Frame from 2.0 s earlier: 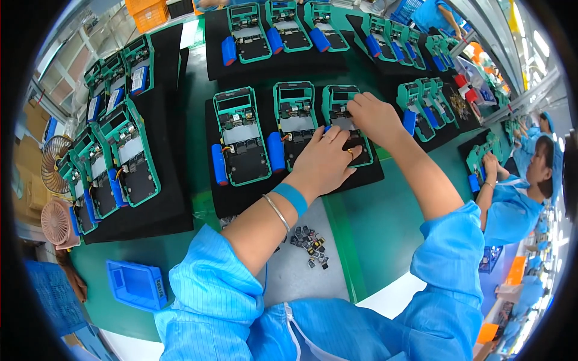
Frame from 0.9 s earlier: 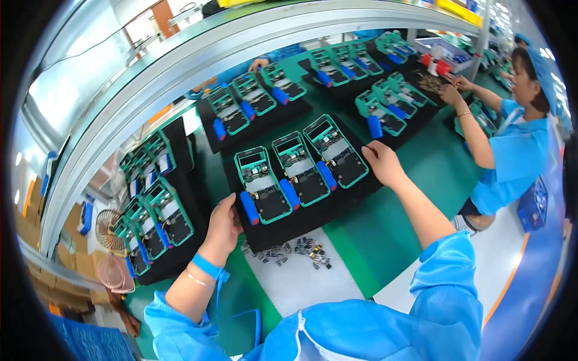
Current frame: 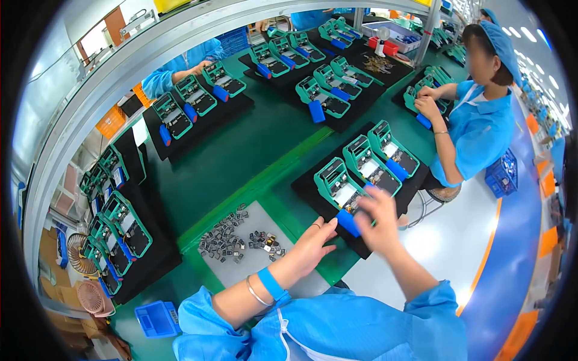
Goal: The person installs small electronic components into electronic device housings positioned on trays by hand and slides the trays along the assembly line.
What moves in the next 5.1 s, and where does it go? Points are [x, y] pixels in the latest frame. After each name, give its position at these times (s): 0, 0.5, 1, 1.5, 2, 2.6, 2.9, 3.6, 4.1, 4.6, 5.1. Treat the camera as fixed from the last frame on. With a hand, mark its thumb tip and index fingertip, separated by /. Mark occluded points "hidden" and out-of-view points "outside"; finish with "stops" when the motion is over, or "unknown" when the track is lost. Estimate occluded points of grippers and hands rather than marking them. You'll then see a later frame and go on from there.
black tray with three green device housings: [366, 179] [379, 156] [364, 132] stops
black tray with three green device housings: [199, 104] [199, 104] [199, 104] [200, 105] [208, 116] [233, 167] [221, 179] [216, 174] stops
left hand: [334, 220]/[323, 217] [251, 195]/[251, 187] [188, 167]/[177, 172] [166, 150]/[161, 159] [170, 177]/[167, 178] [193, 237]/[191, 233] [191, 237]/[175, 226] [232, 224]/[210, 197] stops
right hand: [359, 218]/[360, 201] [363, 206]/[360, 195] [285, 147]/[282, 129] [248, 106]/[257, 95] [254, 121]/[267, 119] [307, 169]/[314, 153] [281, 221]/[279, 218] [273, 231]/[273, 228] [219, 189]/[209, 189] [217, 176]/[212, 176] [220, 177]/[215, 177]

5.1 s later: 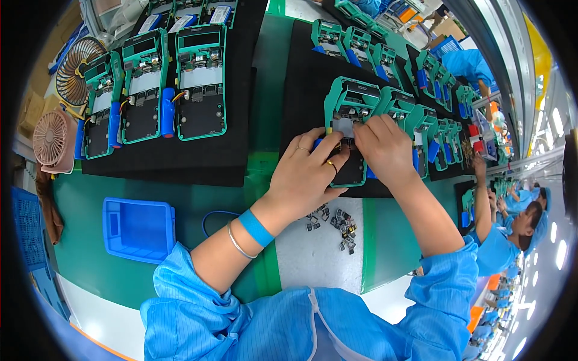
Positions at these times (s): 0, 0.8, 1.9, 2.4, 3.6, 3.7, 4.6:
right hand: [360, 136]/[362, 134] [359, 133]/[364, 132] [370, 206]/[372, 204] [387, 130]/[388, 126] [364, 177]/[372, 176] [336, 221]/[340, 216] [313, 232]/[314, 228]

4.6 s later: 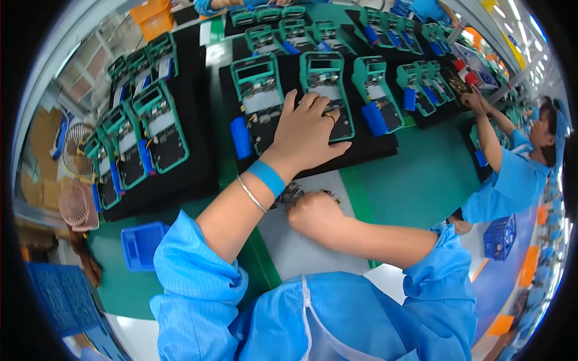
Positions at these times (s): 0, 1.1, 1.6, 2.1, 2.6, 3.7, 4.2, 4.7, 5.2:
left hand: [338, 141]/[334, 115] [370, 133]/[372, 119] [370, 136]/[372, 120] [370, 138]/[373, 120] [370, 138]/[374, 120] [369, 140]/[372, 123] [366, 140]/[369, 124] [367, 139]/[372, 119] [235, 125]/[228, 118]
right hand: [301, 218]/[301, 214] [377, 99]/[375, 93] [378, 101]/[378, 97] [379, 99]/[377, 94] [373, 97]/[374, 94] [373, 111]/[369, 96] [368, 113]/[365, 93] [373, 92]/[372, 87] [379, 98]/[375, 113]

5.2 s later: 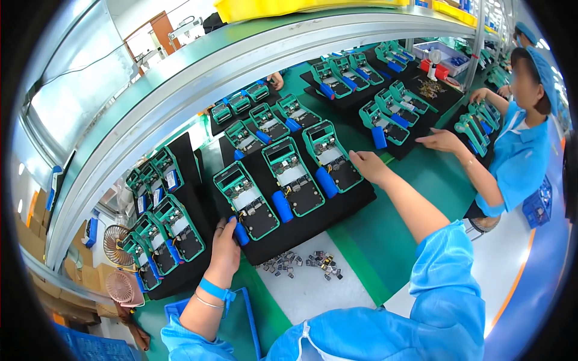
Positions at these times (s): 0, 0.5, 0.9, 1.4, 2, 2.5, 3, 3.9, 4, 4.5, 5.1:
black tray with three green device housings: [294, 187] [291, 184] [294, 187] [312, 192] [397, 230] [412, 213] [429, 184] [398, 189] stops
left hand: [234, 217]/[230, 211] [231, 211]/[235, 212] [234, 226]/[241, 228] [246, 232]/[247, 224] [360, 288]/[349, 261] [361, 275]/[353, 252] [304, 273]/[301, 248] [287, 233]/[274, 213] [287, 233]/[274, 213] [288, 233]/[275, 213] [293, 234]/[278, 215]
right hand: [349, 151]/[354, 164] [348, 154]/[350, 163] [351, 165]/[354, 166] [367, 163]/[376, 162] [450, 202]/[452, 199] [372, 271]/[374, 254] [421, 227]/[418, 214] [319, 259]/[310, 255] [321, 259]/[310, 254] [323, 254]/[312, 252] [283, 197]/[277, 197]

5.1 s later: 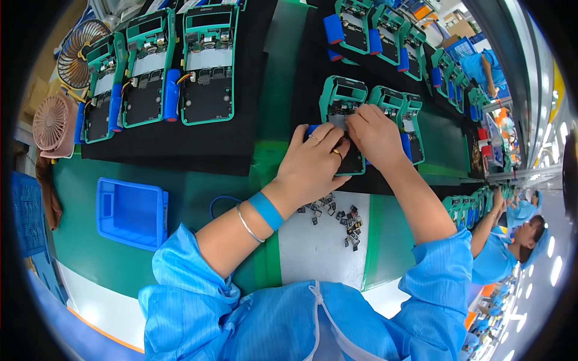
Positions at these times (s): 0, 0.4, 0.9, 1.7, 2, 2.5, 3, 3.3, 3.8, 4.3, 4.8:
left hand: [340, 176]/[344, 145] [342, 176]/[344, 146] [332, 172]/[338, 142] [379, 175]/[392, 147] [372, 169]/[381, 143] [361, 174]/[375, 149] [365, 176]/[378, 152] [366, 176]/[379, 151] [366, 175]/[377, 150] [366, 175]/[378, 150] [363, 176]/[372, 154]
right hand: [353, 127]/[351, 122] [356, 127]/[354, 123] [358, 163]/[362, 158] [362, 216]/[365, 218] [362, 224]/[364, 222] [382, 186]/[384, 184] [382, 137]/[382, 134] [383, 135]/[383, 131] [382, 132]/[380, 127] [383, 139]/[381, 129] [378, 142]/[377, 125]

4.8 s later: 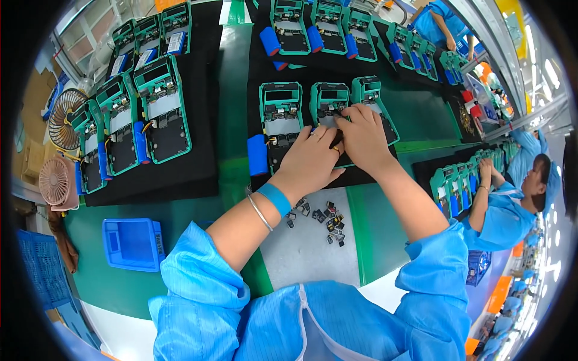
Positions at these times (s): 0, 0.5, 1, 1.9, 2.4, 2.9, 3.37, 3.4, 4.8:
left hand: [337, 170]/[340, 147] [339, 171]/[343, 142] [339, 167]/[344, 140] [342, 164]/[347, 137] [373, 150]/[377, 132] [369, 162]/[377, 145] [370, 161]/[378, 144] [370, 161]/[378, 143] [292, 177]/[279, 132]
right hand: [346, 134]/[340, 118] [347, 118]/[345, 113] [340, 235]/[337, 232] [343, 231]/[345, 228] [396, 129]/[397, 127] [376, 128]/[377, 124] [376, 128]/[377, 124] [376, 128]/[377, 124] [392, 134]/[392, 128]

